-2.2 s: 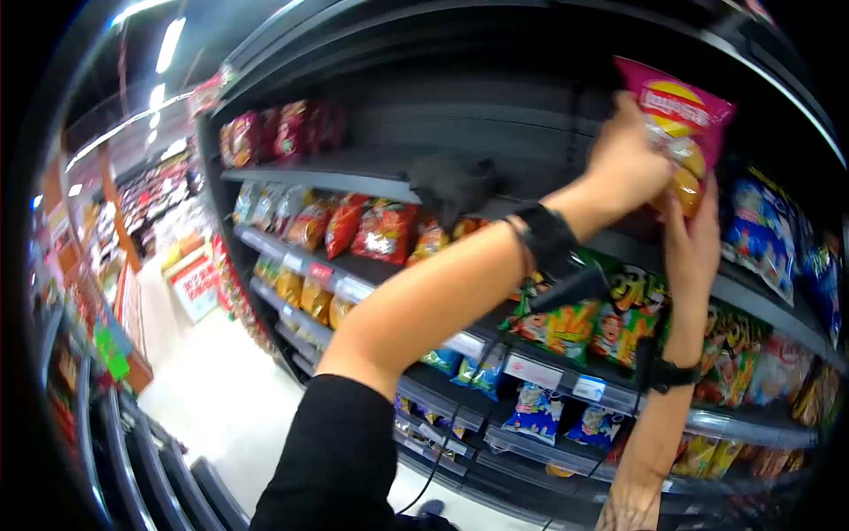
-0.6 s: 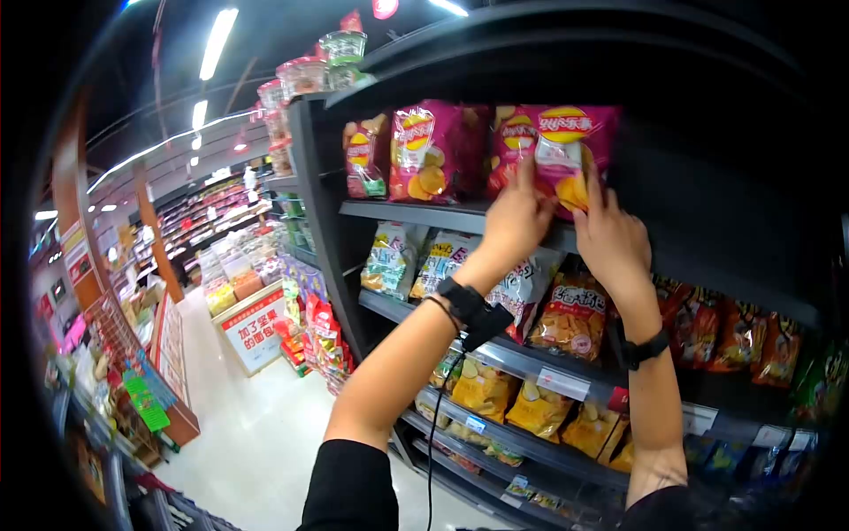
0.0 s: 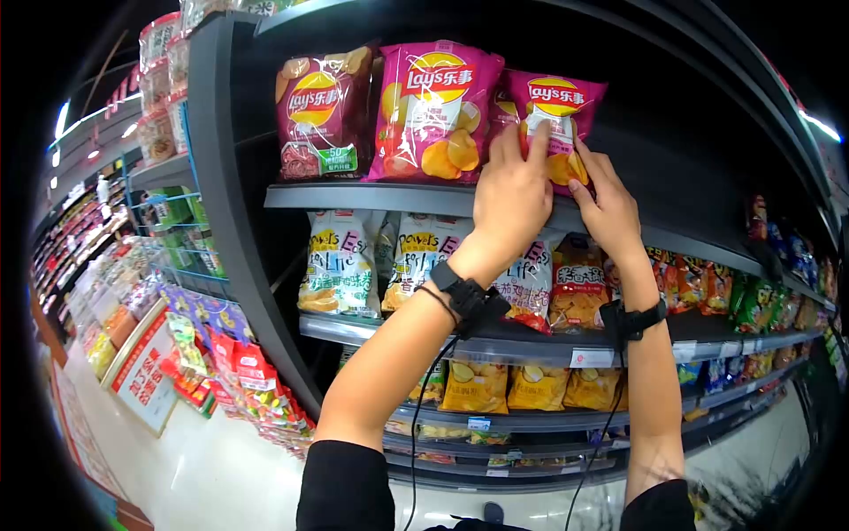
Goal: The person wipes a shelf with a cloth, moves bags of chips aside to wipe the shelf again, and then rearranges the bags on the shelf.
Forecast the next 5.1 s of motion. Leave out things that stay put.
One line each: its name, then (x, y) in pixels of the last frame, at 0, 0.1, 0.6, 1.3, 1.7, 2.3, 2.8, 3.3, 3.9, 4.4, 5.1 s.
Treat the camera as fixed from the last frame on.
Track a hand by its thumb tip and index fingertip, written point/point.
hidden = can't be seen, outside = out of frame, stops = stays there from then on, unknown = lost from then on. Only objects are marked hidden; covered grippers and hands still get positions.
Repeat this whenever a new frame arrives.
pink Lay's chip bag: (553, 126) (559, 124) (559, 122) (541, 121) (528, 119) (524, 118) (526, 117) (527, 113) (536, 119) stops
left hand: (538, 175)/(538, 121) (544, 181)/(553, 127) (527, 169)/(531, 132) (512, 135)/(482, 102) (511, 135)/(507, 100) (493, 152)/(495, 111) (491, 151)/(501, 114) (487, 148)/(495, 110) (577, 166)/(590, 144) (781, 267)/(782, 263) (818, 270)/(816, 259)
right hand: (575, 182)/(579, 142) (579, 182)/(582, 141) (571, 181)/(575, 143) (561, 168)/(572, 143) (537, 156)/(538, 105) (504, 168)/(498, 112) (535, 157)/(533, 137) (538, 190)/(536, 186) (737, 352)/(733, 343) (789, 345)/(786, 339) (807, 275)/(807, 273)

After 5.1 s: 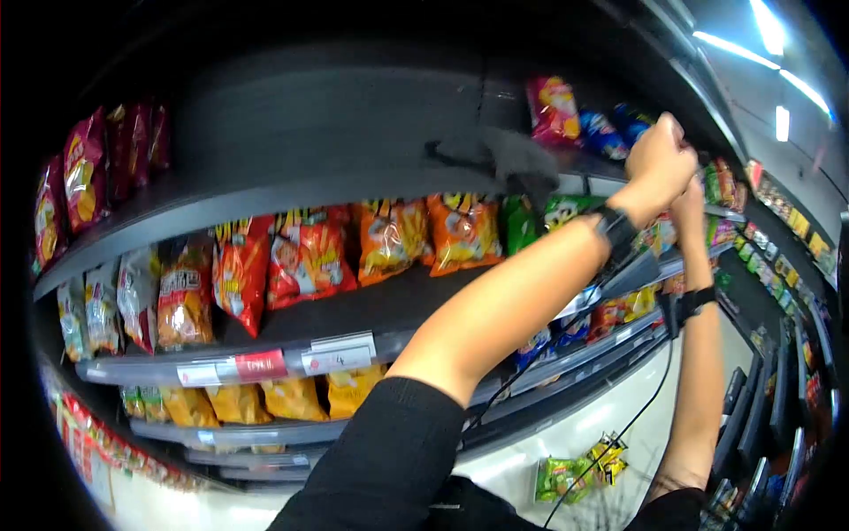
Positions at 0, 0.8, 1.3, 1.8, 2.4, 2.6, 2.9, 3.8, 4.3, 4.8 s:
pink Lay's chip bag: (553, 110) (556, 112) (557, 111) (608, 124) (669, 139) (598, 215) (245, 397) hidden (54, 196) hidden
left hand: (684, 152)/(673, 134) (554, 108)/(540, 95) (555, 122)/(543, 117) (592, 140)/(573, 125) (682, 187)/(649, 147) (611, 348)/(555, 274) (284, 495)/(225, 446) unknown
right hand: (667, 172)/(667, 168) (642, 161)/(644, 163) (641, 164)/(646, 156) (631, 161)/(644, 142) (682, 186)/(676, 162) (643, 293)/(642, 222) (375, 498)/(332, 429) unknown

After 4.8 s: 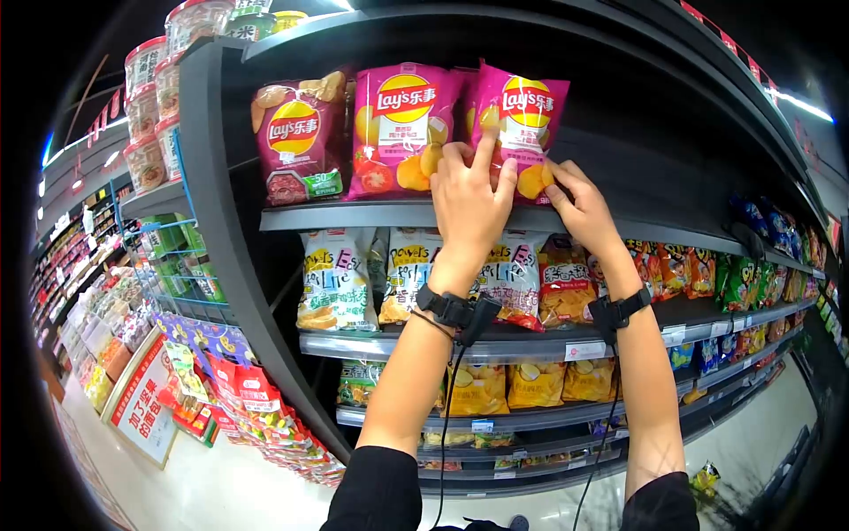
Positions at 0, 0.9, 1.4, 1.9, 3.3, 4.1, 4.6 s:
pink Lay's chip bag: (519, 130) (544, 102) (520, 127) (521, 123) hidden (513, 127) (510, 124)
left hand: (513, 163)/(491, 130) (528, 156)/(467, 124) (515, 166)/(487, 126) (515, 170)/(491, 131) (528, 166)/(502, 132) (525, 182)/(507, 129) (530, 190)/(524, 141)
right hand: (545, 188)/(543, 158) (558, 151)/(555, 114) (515, 112)/(520, 82) (519, 146)/(518, 112) (540, 165)/(534, 130) (544, 166)/(554, 124) (535, 158)/(537, 119)

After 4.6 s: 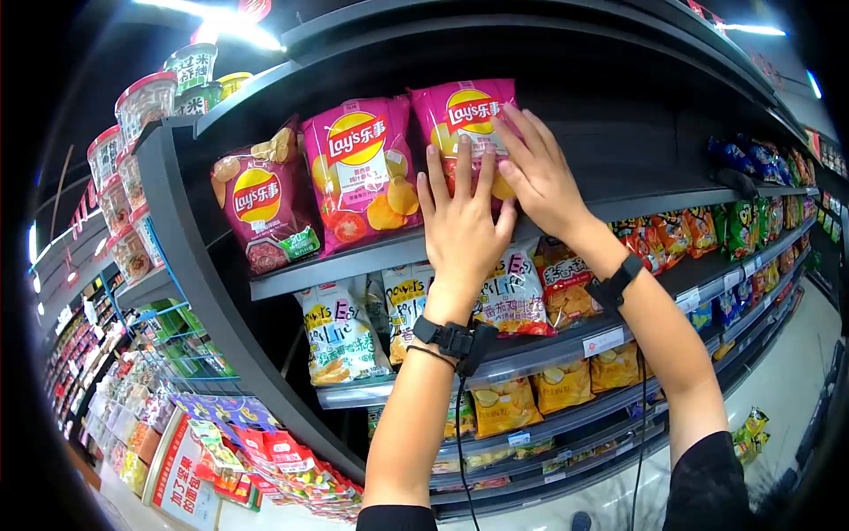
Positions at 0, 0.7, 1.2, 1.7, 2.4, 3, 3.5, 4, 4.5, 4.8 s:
dark gray cloth: (736, 182) (736, 182) (736, 182) (730, 176) (645, 183) (716, 174) (709, 170) (581, 185) (557, 170) (565, 165)
left hand: (505, 199)/(486, 151) (503, 197)/(470, 152) (512, 193)/(475, 143) (573, 217)/(578, 190) (615, 217)/(588, 199) (612, 219)/(588, 203) (612, 231)/(591, 208) (614, 230)/(591, 207) (607, 237)/(581, 215) (609, 240)/(582, 215)
right hand: (502, 165)/(493, 124) (463, 143)/(454, 111) (501, 117)/(503, 69) (730, 166)/(734, 148) (655, 187)/(639, 180) (723, 182)/(718, 177) (702, 166)/(706, 169) (597, 191)/(563, 183) (569, 170)/(548, 166) (578, 168)/(557, 163)

